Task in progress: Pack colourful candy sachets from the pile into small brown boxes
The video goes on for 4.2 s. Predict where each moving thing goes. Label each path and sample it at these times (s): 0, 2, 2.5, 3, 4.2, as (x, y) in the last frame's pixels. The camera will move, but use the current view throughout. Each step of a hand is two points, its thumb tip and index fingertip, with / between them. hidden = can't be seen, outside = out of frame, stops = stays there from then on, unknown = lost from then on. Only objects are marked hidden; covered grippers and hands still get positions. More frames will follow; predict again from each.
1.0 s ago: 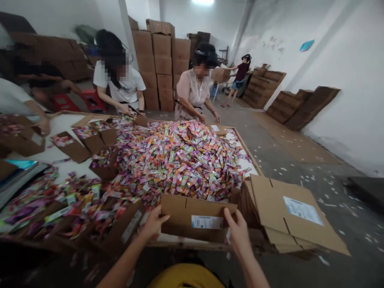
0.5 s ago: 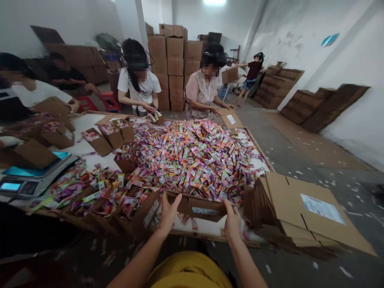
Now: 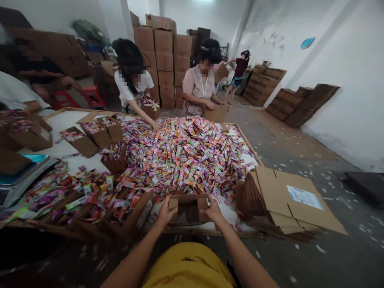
small brown box with white label: (188, 210) (187, 192) (190, 197) (187, 196) hidden
bunch of colourful candy sachets: hidden (208, 179) (208, 171) (187, 186) (197, 190)
left hand: (179, 207)/(175, 197) (181, 194)/(175, 195) (186, 198)/(185, 201) (182, 189)/(176, 178) (183, 175)/(180, 165)
right hand: (201, 207)/(204, 193) (207, 169)/(207, 170) (207, 178)/(207, 179) (200, 192)/(194, 188) (208, 168)/(213, 157)

